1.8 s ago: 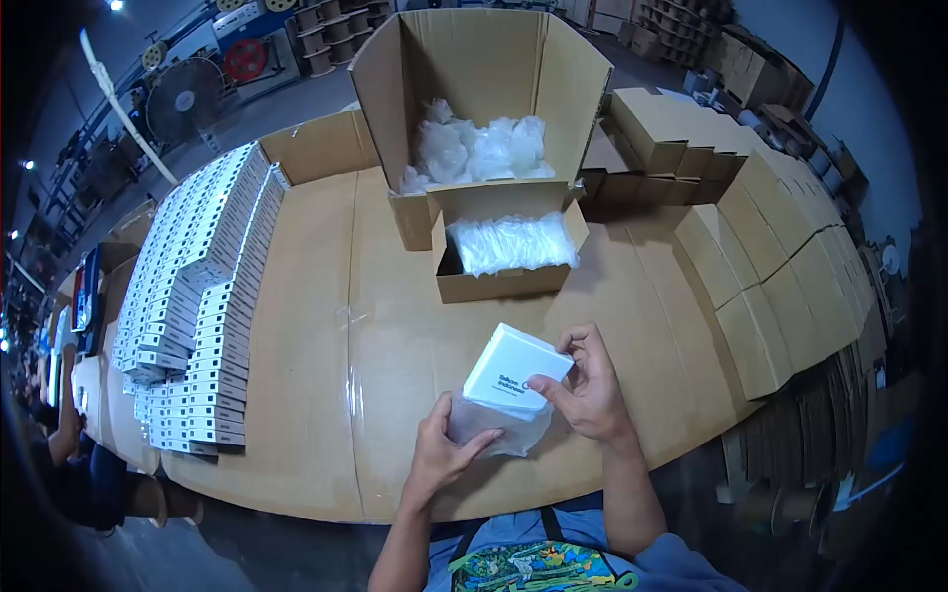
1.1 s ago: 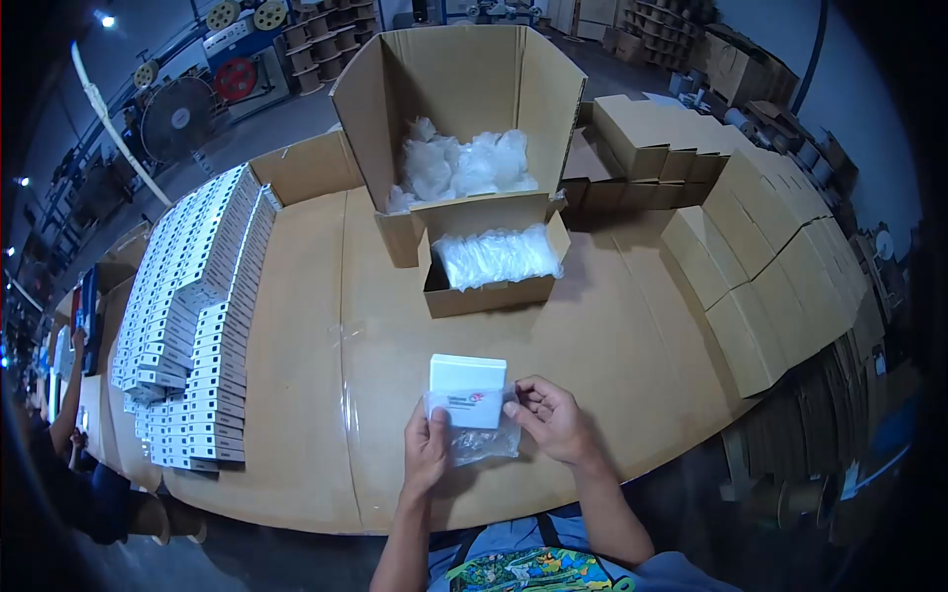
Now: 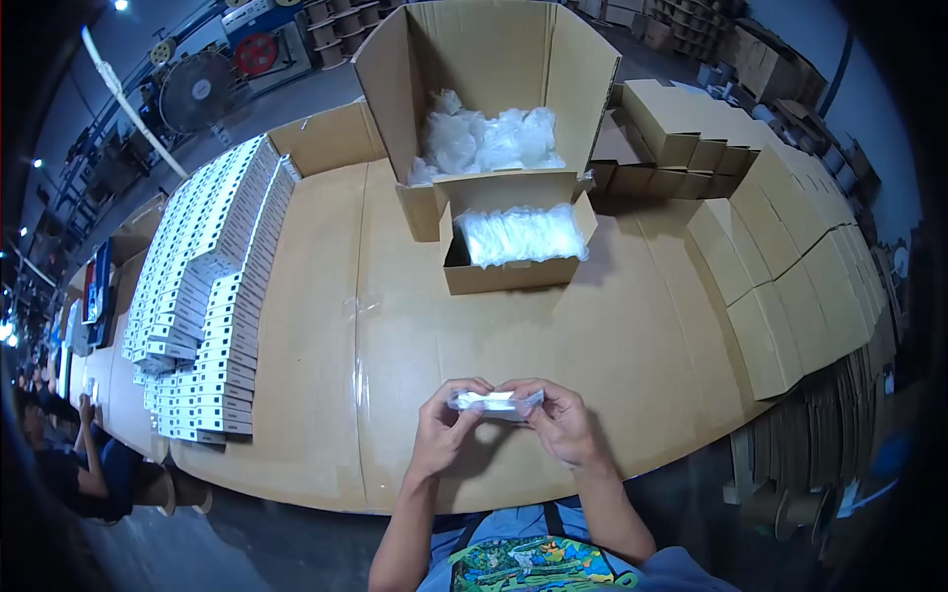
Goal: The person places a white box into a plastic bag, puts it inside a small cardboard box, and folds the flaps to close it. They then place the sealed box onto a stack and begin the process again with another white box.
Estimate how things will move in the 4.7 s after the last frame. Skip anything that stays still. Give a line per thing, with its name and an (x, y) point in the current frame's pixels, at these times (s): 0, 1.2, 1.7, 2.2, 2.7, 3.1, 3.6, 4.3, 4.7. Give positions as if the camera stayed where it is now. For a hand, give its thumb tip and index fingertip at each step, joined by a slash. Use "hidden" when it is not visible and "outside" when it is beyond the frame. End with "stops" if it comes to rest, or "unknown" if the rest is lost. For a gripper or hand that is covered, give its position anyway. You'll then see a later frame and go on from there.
white square box: (493, 404) (491, 387) (447, 226) (438, 224) hidden hidden hidden hidden hidden
clear plastic bag: (495, 407) (490, 392) (446, 231) (438, 225) hidden hidden hidden hidden hidden
white square box: hidden hidden hidden hidden (206, 255) (218, 262) (425, 312) (559, 308) (597, 279)
clear plastic bag: hidden hidden hidden hidden hidden hidden hidden (450, 146) (490, 154)
left hand: (481, 403)/(484, 392) (459, 404)/(455, 375) (342, 380)/(339, 361) (260, 320)/(260, 305) (200, 272)/(196, 253) (209, 284)/(202, 264) (420, 354)/(410, 333) (446, 150)/(441, 149) (472, 147)/(482, 145)
right hand: (520, 405)/(510, 401) (515, 391)/(512, 368) (453, 228)/(458, 207) (439, 251)/(442, 238) (445, 288)/(448, 254) (447, 291)/(444, 248) (436, 332)/(461, 288) (563, 339)/(548, 320) (586, 318)/(581, 302)

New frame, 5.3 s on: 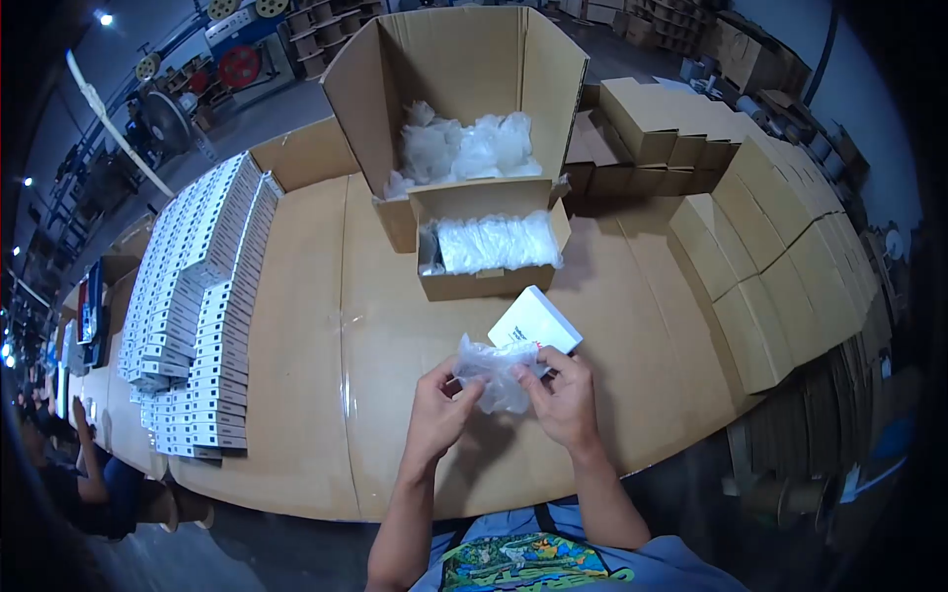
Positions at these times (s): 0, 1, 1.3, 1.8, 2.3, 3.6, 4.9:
white square box: (535, 329) (529, 363) (539, 360) (524, 373) (527, 373) (545, 365) (525, 374)
clear plastic bag: (496, 373) (497, 406) (481, 400) (486, 413) (497, 412) (485, 398) (491, 416)
left hand: (476, 375)/(486, 367) (449, 394)/(437, 362) (455, 396)/(454, 390) (448, 399)/(456, 423) (484, 401)/(480, 388) (487, 415)/(470, 382) (491, 422)/(482, 400)
right hand: (514, 367)/(524, 364) (544, 369)/(538, 378) (526, 392)/(522, 377) (509, 400)/(508, 402) (505, 408)/(517, 395) (538, 405)/(543, 380) (533, 371)/(551, 333)

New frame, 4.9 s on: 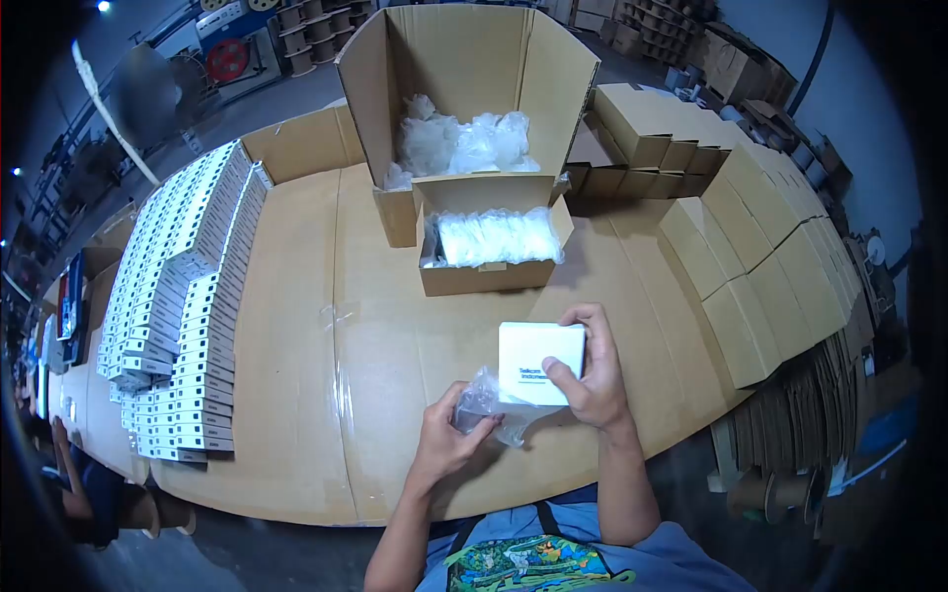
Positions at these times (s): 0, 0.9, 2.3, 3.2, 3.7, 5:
white square box: (539, 364) (485, 362) (485, 391) (488, 392) (480, 294) (433, 234)
clear plastic bag: (498, 410) (484, 414) (483, 391) (485, 396) (476, 291) (433, 234)
left hand: (498, 416)/(488, 394) (452, 382)/(468, 367) (457, 381)/(467, 379) (478, 404)/(468, 362) (427, 305)/(413, 292) (356, 226)/(389, 232)
right hand: (547, 361)/(564, 323) (527, 400)/(525, 375) (517, 383)/(512, 378) (507, 403)/(501, 377) (500, 314)/(509, 296) (414, 296)/(436, 245)

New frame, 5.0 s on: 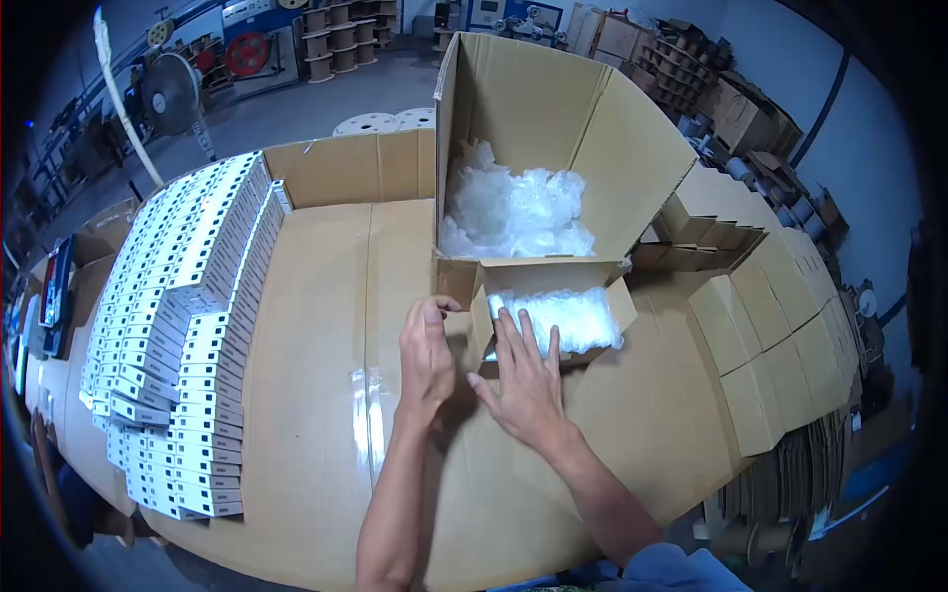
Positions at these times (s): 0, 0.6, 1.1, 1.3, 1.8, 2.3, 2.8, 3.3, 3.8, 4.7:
small cardboard box: (551, 321) (550, 329) (554, 404) (548, 430) (553, 427) (553, 425) (551, 429) (552, 429) (559, 442) (557, 441)
left hand: (428, 308)/(452, 309) (499, 342)/(472, 337) (486, 425)/(483, 399) (520, 496)/(476, 423) (544, 478)/(494, 422) (555, 476)/(501, 406) (553, 474)/(505, 416) (552, 448)/(518, 418) (550, 478)/(499, 447) (514, 476)/(514, 466)
right hand: (472, 380)/(501, 327) (622, 317)/(628, 316) (640, 385)/(628, 375) (626, 451)/(633, 408) (584, 472)/(619, 406) (575, 469)/(617, 408) (568, 473)/(614, 408) (564, 451)/(619, 409) (596, 460)/(620, 440) (595, 482)/(609, 467)

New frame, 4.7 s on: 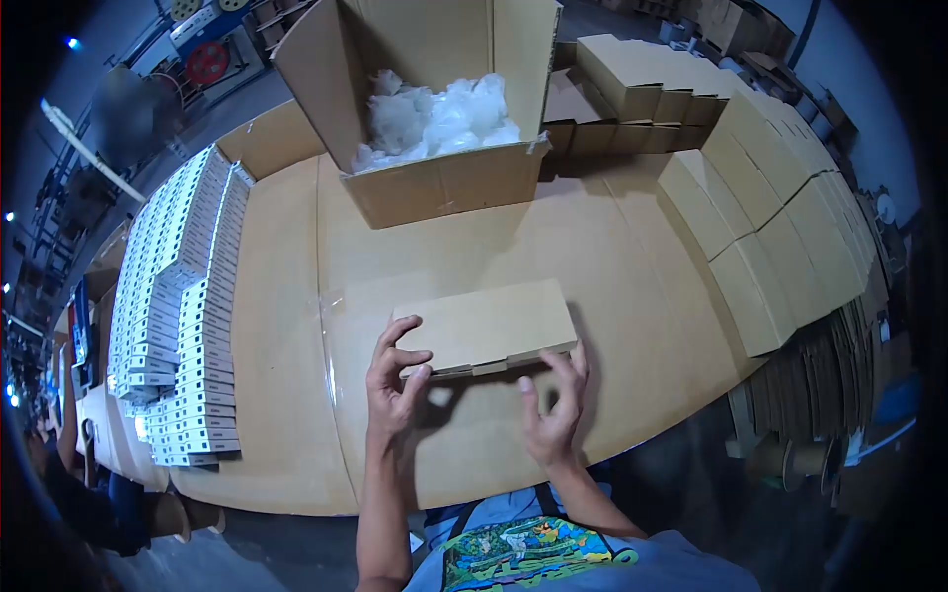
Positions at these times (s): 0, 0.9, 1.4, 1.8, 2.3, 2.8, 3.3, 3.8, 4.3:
small cardboard box: (484, 333) (482, 331) (482, 333) (483, 331) (483, 327) (477, 328) (557, 305) (705, 188) (702, 189)
left hand: (430, 369)/(428, 358) (458, 389)/(455, 374) (472, 374)/(462, 374) (475, 381)/(464, 375) (474, 369)/(462, 373) (449, 370)/(416, 312) (521, 322)/(506, 289) (690, 168)/(685, 134) (690, 172)/(684, 151)
right hand: (526, 376)/(536, 357) (530, 376)/(537, 362) (505, 371)/(516, 370) (502, 374)/(513, 369) (500, 365)/(519, 363) (510, 359)/(541, 306) (607, 355)/(649, 307) (736, 229)/(764, 231) (737, 233)/(757, 232)

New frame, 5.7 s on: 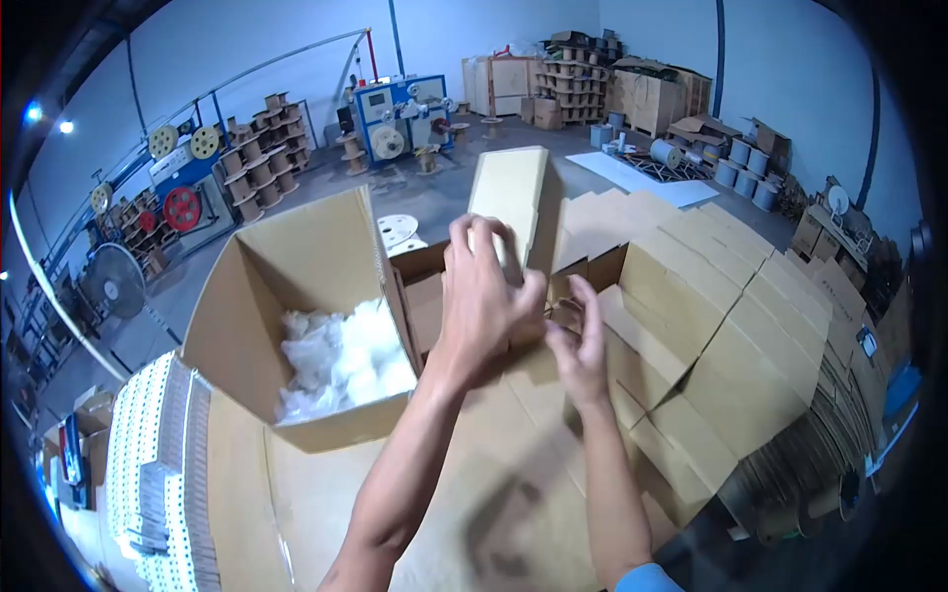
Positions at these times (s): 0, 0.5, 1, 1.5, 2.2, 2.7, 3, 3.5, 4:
small cardboard box: (512, 222) (434, 529) (397, 544) (385, 554) (383, 555) (358, 490) (351, 461) (324, 476) (324, 476)
left hand: (531, 275)/(502, 231) (381, 568)/(390, 532) (323, 517)/(306, 494) (329, 559)/(301, 534) (390, 591)/(377, 577) (361, 522)/(357, 518) (350, 491)/(346, 485) (163, 479)/(147, 463) (160, 489)/(151, 478)
right hand: (539, 330)/(576, 279) (470, 559)/(474, 490) (452, 576)/(454, 513) (440, 546)/(449, 503) (413, 574)/(404, 556) (397, 477)/(390, 457) (378, 456)/(369, 432) (377, 502)/(371, 478) (331, 548)/(320, 524)

